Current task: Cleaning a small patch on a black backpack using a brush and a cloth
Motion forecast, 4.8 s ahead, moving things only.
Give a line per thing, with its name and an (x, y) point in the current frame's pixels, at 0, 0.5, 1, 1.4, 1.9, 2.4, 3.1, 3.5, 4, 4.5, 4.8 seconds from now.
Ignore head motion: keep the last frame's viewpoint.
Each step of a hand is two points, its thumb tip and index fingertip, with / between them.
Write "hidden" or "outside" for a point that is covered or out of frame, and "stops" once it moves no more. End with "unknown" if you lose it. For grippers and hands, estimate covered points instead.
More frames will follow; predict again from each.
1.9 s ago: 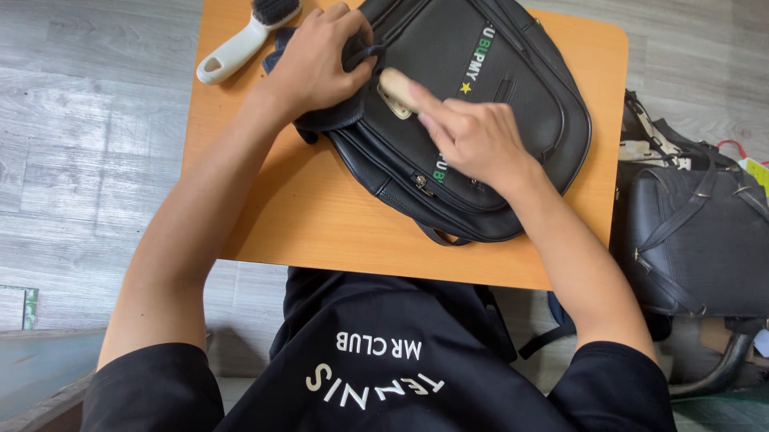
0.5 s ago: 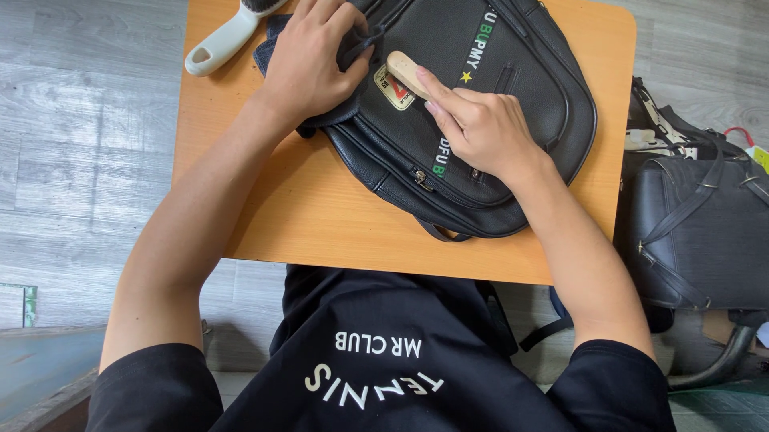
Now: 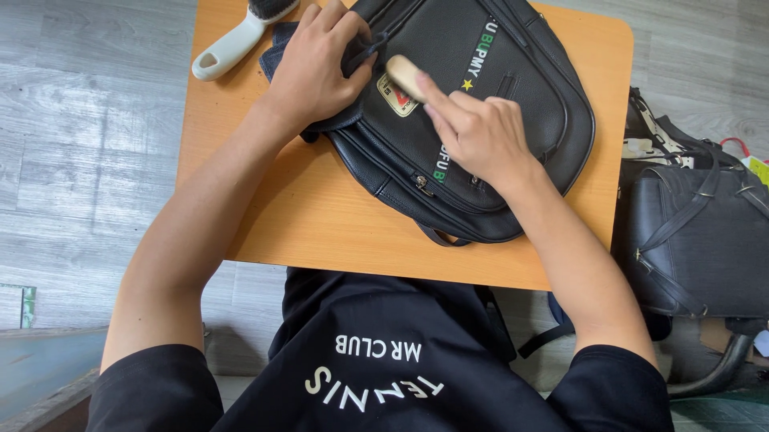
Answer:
small wooden brush: (411, 80) (400, 93) (444, 53) (444, 53) (436, 62) (437, 60) (407, 85) (417, 73) (399, 98) (424, 68) (407, 82)
dark blue-grey cloth: (324, 102) (322, 104) (311, 83) (315, 85) (317, 83) (299, 64) (323, 105) (311, 83) stops
left hand: (373, 59)/(364, 41) (378, 56)/(368, 40) (391, 90)/(382, 75) (386, 102)/(384, 90) (387, 88)/(378, 74) (380, 73)/(371, 70) (371, 50)/(354, 44) (372, 43)/(350, 41) stops
right hand: (430, 112)/(417, 78) (426, 116)/(411, 84) (459, 84)/(457, 51) (458, 83)/(456, 51) (451, 91)/(444, 56) (452, 90)/(446, 56) (434, 112)/(416, 81) (434, 108)/(417, 75) (423, 120)/(405, 93) (439, 101)/(425, 69) (429, 110)/(413, 80)

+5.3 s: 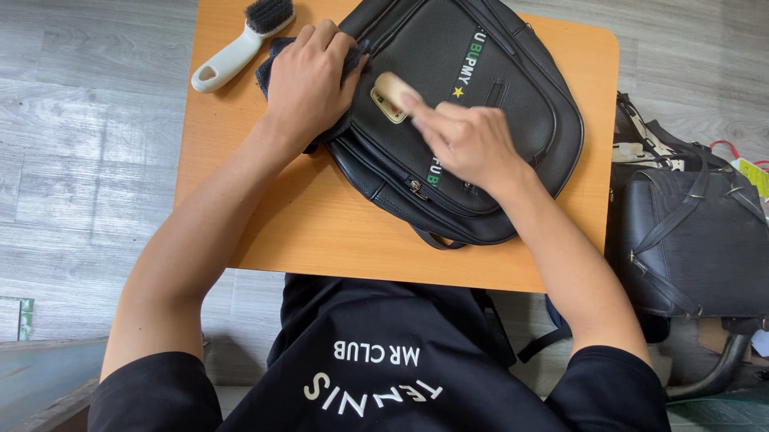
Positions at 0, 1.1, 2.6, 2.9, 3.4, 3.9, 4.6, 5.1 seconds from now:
small wooden brush: (401, 95) (387, 108) (435, 56) (435, 57) (436, 58) (437, 61) (425, 73) (390, 113)
dark blue-grey cloth: (308, 96) (308, 96) (303, 77) (303, 76) (308, 81) (305, 86) (297, 89) (300, 99)
left hand: (367, 57)/(343, 55) (366, 58)/(342, 55) (384, 117)/(378, 103) (388, 120)/(381, 107) (397, 112)/(382, 106) (404, 104)/(386, 96) (372, 74)/(356, 68) (358, 67)/(338, 62)
right hand: (421, 124)/(404, 97) (412, 127)/(392, 102) (450, 90)/(444, 57) (449, 91)/(442, 56) (449, 92)/(442, 58) (450, 93)/(443, 59) (441, 107)/(428, 70) (418, 133)/(394, 108)

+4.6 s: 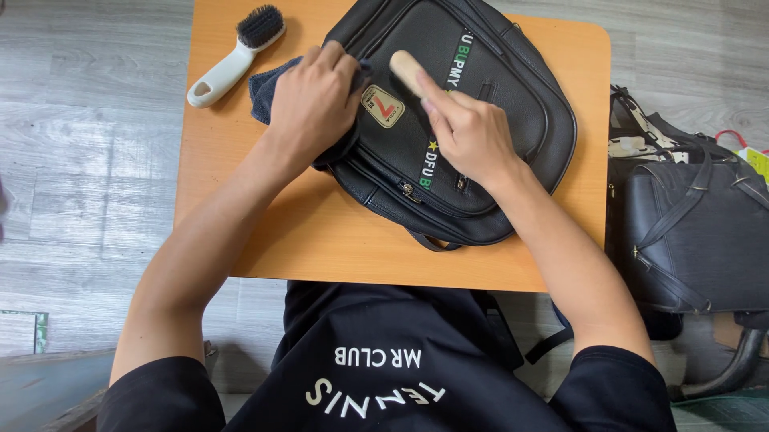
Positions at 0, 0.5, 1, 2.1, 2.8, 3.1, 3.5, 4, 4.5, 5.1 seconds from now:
small wooden brush: (412, 77) (380, 117) (396, 87) (402, 96) (394, 101) (419, 70) stops
left hand: (361, 81)/(344, 75) (347, 74)/(327, 71) (348, 75)/(327, 70) (348, 77)/(327, 72) (350, 75)/(330, 72) (389, 122)/(380, 109) (366, 93)/(357, 97) (392, 109)/(377, 104) (400, 119)/(387, 106) (371, 107)/(357, 103)
right hand: (431, 109)/(415, 74) (409, 136)/(384, 113) (415, 114)/(400, 86) (422, 124)/(403, 97) (417, 122)/(411, 121) (437, 95)/(426, 67) stops

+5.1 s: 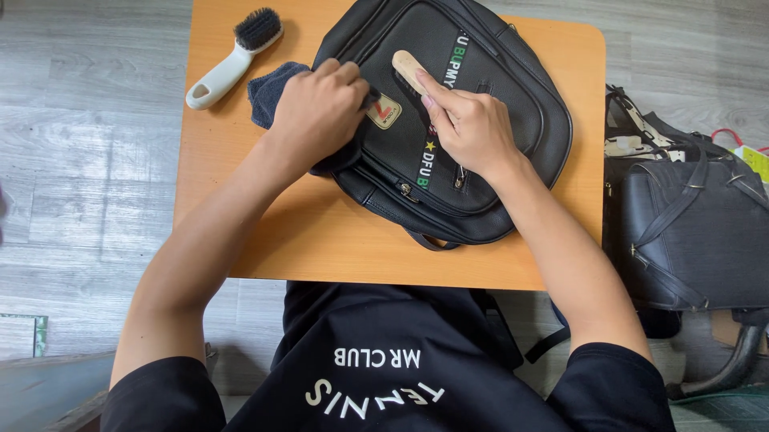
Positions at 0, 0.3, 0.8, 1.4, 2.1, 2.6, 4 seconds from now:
small wooden brush: (413, 74) (412, 75) (394, 98) (388, 105) (402, 94) (407, 89) (402, 98)
dark blue-grey cloth: (284, 101) (286, 100) (296, 110) (293, 115) (296, 112) stops
left hand: (368, 108)/(354, 105) (378, 118)/(359, 111) (348, 80)/(329, 75) (350, 70)/(327, 72) stops
right hand: (431, 101)/(419, 72) (430, 102)/(417, 71) (412, 129)/(398, 91) (409, 130)/(394, 100) (419, 121)/(409, 84) (421, 118)/(411, 82) (417, 126)/(406, 86)

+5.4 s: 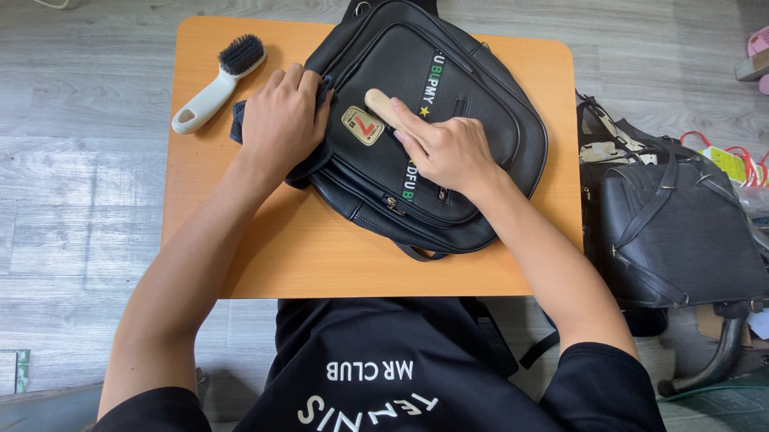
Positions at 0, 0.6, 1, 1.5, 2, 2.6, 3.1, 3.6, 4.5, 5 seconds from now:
small wooden brush: (387, 110) (380, 119) (389, 107) (369, 130) (378, 127) (457, 57) (496, 39) (464, 58) (393, 114) (395, 123)
dark blue-grey cloth: (286, 132) (283, 131) (284, 131) (285, 133) (287, 135) (289, 139) (286, 122) (279, 98) (270, 101) (266, 102)
black backpack with patch and lettered stripe: (423, 130) (423, 130) (423, 130) (423, 130) (423, 130) (423, 131) (421, 121) (407, 115) stops
left hand: (330, 92)/(310, 95) (329, 91)/(309, 95) (330, 93)/(309, 95) (329, 93)/(309, 95) (331, 94)/(310, 95) (335, 94)/(303, 92) (338, 76)/(307, 69) (338, 60)/(305, 54) (363, 125)/(336, 114) (361, 121)/(336, 114)
right hand: (402, 135)/(392, 103) (396, 142)/(386, 110) (402, 138)/(391, 103) (394, 152)/(373, 125) (403, 143)/(380, 115) (467, 77)/(470, 51) (498, 58)/(503, 37) (466, 85)/(475, 52) (409, 138)/(402, 103) (415, 145)/(403, 117)

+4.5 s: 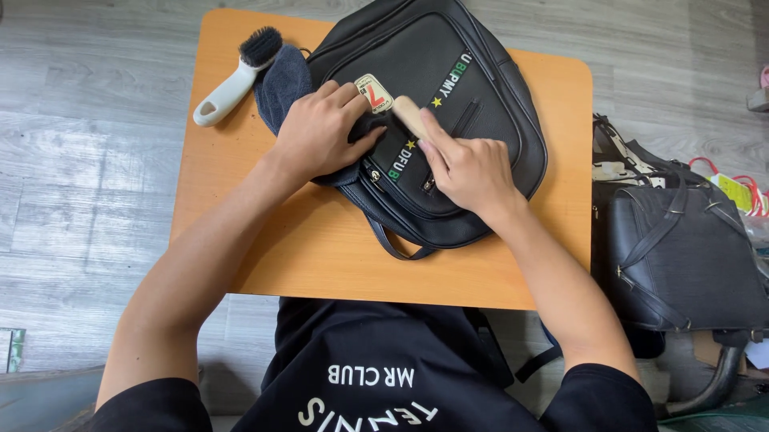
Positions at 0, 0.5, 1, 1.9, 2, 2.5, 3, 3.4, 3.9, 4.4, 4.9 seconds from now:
small wooden brush: (413, 120) (415, 130) (416, 124) (419, 123) (423, 118) (423, 117) (422, 118) (422, 116) (419, 116) (433, 111) (423, 123)
right hand: (427, 145)/(424, 110) (433, 153)/(423, 124) (433, 149)/(423, 120) (436, 144)/(428, 117) (437, 145)/(426, 114) (438, 140)/(429, 113) (438, 140)/(430, 112) (439, 141)/(431, 111) (435, 142)/(427, 112) (444, 139)/(438, 110) (442, 144)/(435, 117)

